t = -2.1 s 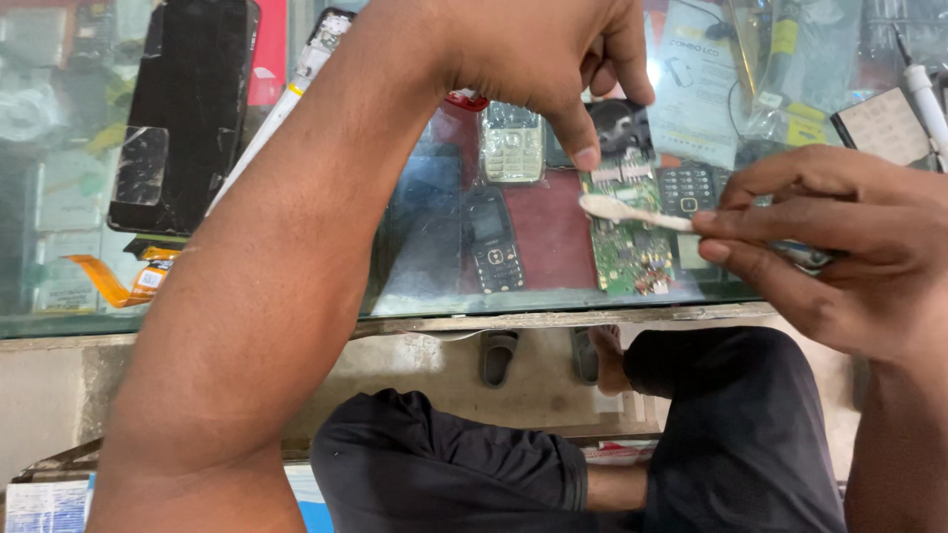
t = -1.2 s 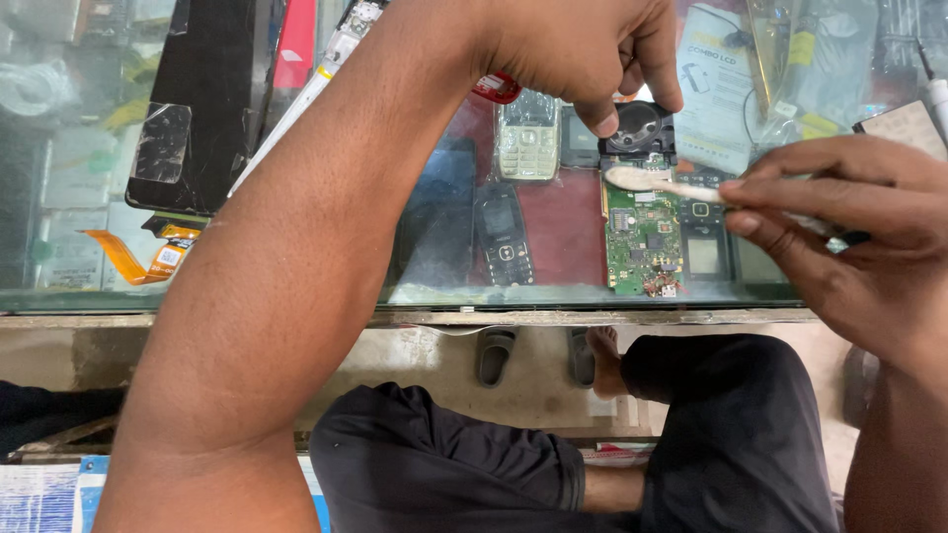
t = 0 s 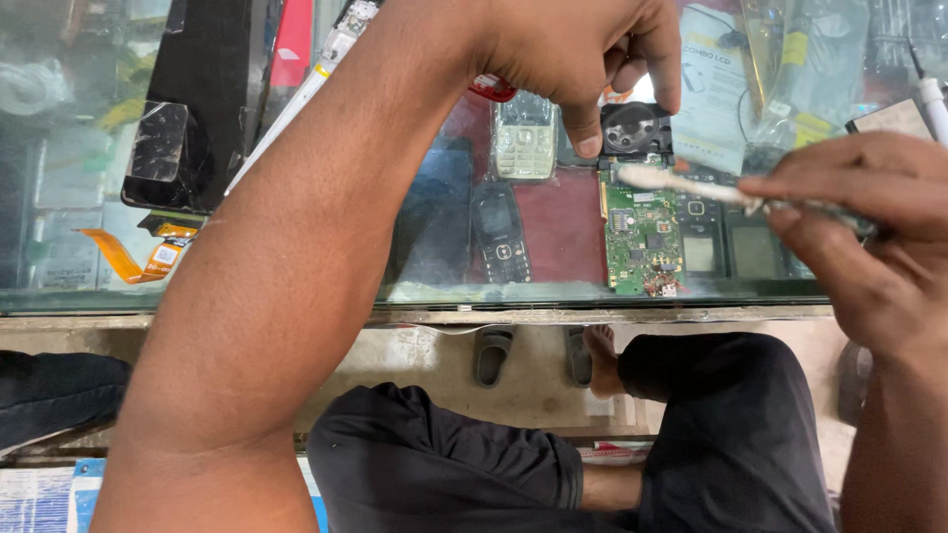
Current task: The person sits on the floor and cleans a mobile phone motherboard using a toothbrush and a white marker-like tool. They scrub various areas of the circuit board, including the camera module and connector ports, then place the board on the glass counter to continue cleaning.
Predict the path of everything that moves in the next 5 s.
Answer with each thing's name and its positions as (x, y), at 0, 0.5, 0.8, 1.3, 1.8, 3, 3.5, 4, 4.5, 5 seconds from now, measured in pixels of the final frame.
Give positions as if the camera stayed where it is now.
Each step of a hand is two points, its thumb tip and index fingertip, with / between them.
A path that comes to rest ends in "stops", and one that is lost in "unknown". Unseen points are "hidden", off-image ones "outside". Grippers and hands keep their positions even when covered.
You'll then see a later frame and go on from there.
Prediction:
green phone circuit board: (640, 200) (641, 203) (642, 203) (646, 204) (643, 207) (631, 209) (618, 220) (623, 217) stops
white and teal toothbrush: (748, 197) (743, 220) (758, 211) (740, 261) (736, 255) (767, 224) (732, 280) (799, 189) stops
white precision screwdriver: (938, 113) (938, 113) (938, 113) (938, 113) (938, 113) (938, 113) (938, 113) (938, 113) (933, 138) (838, 148)
left hand: (585, 157)/(660, 105) (588, 159)/(662, 108) (588, 158)/(661, 111) (594, 152)/(664, 106) (592, 154)/(663, 109) (602, 180)/(646, 121) (592, 190)/(640, 125) (593, 186)/(639, 120) (592, 179)/(636, 119) (595, 177)/(638, 124)
right hand: (770, 198)/(740, 191) (762, 226)/(738, 219) (778, 219)/(762, 214) (778, 241)/(758, 237) (750, 255)/(736, 242) (780, 227)/(772, 237) (770, 265)/(755, 241) (823, 236)/(844, 199) (926, 194)/(915, 193) (896, 230)/(851, 231)

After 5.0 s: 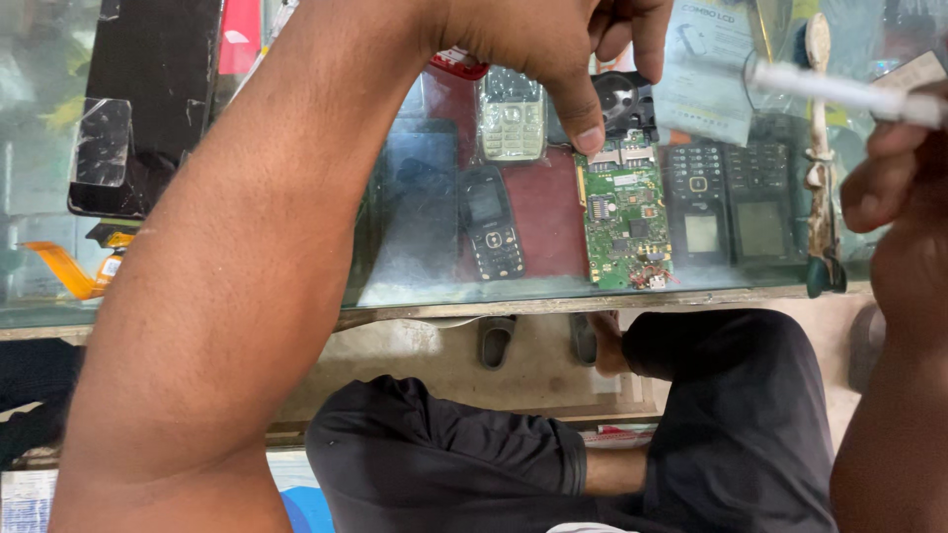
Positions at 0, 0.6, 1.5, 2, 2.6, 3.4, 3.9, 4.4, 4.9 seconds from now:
green phone circuit board: (622, 182) (624, 182) (635, 172) (629, 171) (633, 172) (635, 177) (639, 173) stops
white and teal toothbrush: (821, 155) (821, 155) (821, 155) (821, 155) (840, 96) (871, 91) stops
white precision screwdriver: (867, 98) (812, 225) (753, 247) (858, 154) (873, 69) (804, 258) (803, 252) (794, 263) (768, 266)
right hand: (926, 187)/(874, 190) (817, 257)/(820, 231) (715, 262)/(742, 240) (842, 176)/(812, 183) (872, 109)/(855, 120) (771, 242)/(796, 233) (760, 231)/(793, 211) (751, 244)/(782, 239) (742, 237)/(760, 231)

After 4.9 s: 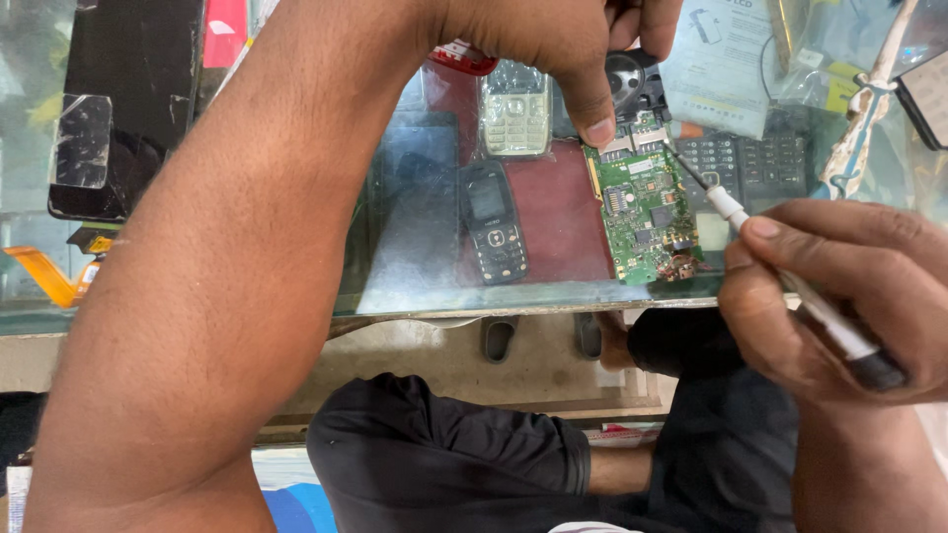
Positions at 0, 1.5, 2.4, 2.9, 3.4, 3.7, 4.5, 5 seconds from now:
white precision screwdriver: (779, 266) (766, 270) (803, 256) (889, 231) (938, 92) outside (762, 8) outside
left hand: (610, 139)/(644, 63) (610, 138)/(640, 61) (612, 138)/(642, 62) (623, 137)/(680, 50) (611, 140)/(665, 55) (613, 135)/(645, 54) (593, 147)/(674, 59) (583, 148)/(672, 59)
right hand: (752, 237)/(770, 230) (716, 240)/(742, 217) (762, 241)/(788, 224) (855, 208)/(869, 184) (927, 127)/(903, 126) (751, 69)/(744, 73) outside/(749, 12) outside

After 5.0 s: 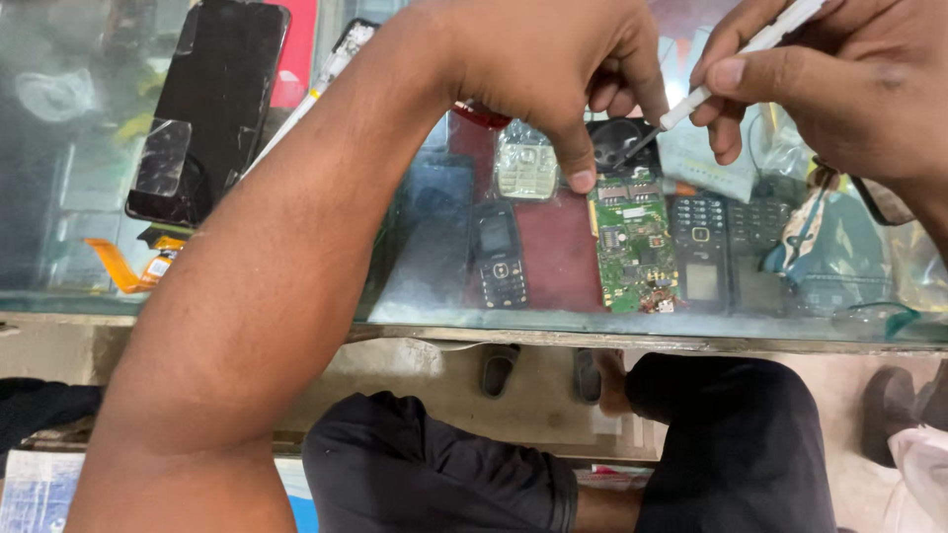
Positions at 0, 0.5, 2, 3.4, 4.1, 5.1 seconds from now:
white precision screwdriver: (744, 59) (733, 61) (762, 73) (746, 89) (737, 101) (741, 111)
left hand: (573, 194)/(657, 123) (575, 179)/(655, 112) (590, 179)/(678, 137) (578, 192)/(663, 149) stops
right hand: (728, 66)/(710, 70) (707, 80)/(692, 85) (726, 112)/(714, 105) (714, 129)/(699, 122) (707, 140)/(690, 134) (709, 154)/(694, 142)

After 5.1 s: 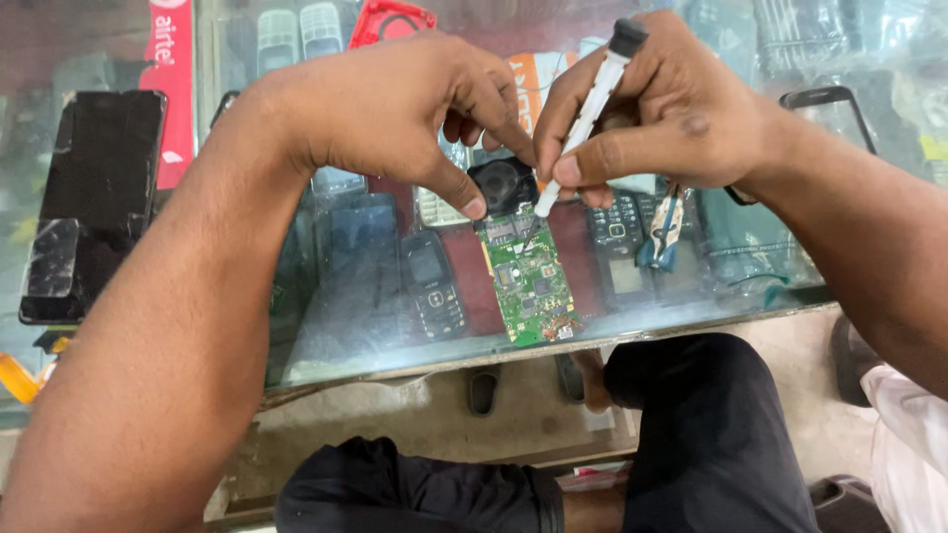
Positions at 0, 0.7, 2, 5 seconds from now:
green phone circuit board: (523, 255) (518, 250) (517, 244) (554, 217)
white precision screwdriver: (579, 133) (581, 112) (589, 119) (662, 279)
left hand: (472, 225)/(536, 172) (461, 220)/(519, 155) (460, 215)/(528, 164) (499, 190)/(535, 126)
right hand: (563, 176)/(549, 167) (565, 151)/(554, 148) (571, 161)/(560, 160) (647, 288)/(643, 274)

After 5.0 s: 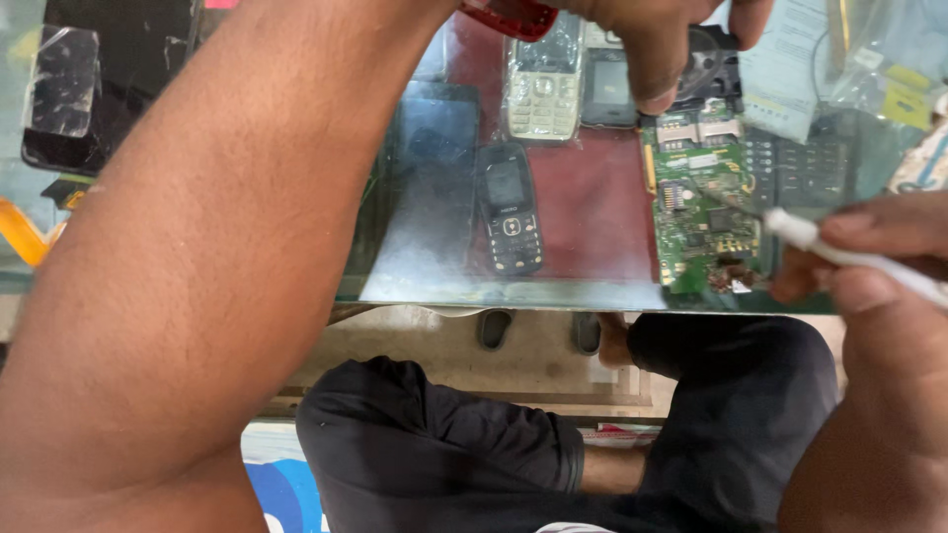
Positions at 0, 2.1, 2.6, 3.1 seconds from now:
green phone circuit board: (701, 160) hidden hidden (718, 147)
white precision screwdriver: (881, 266) (861, 282) stops
right hand: (858, 273)/(845, 255) (825, 260)/(830, 254) (829, 254)/(833, 240) (811, 262)/(831, 245)

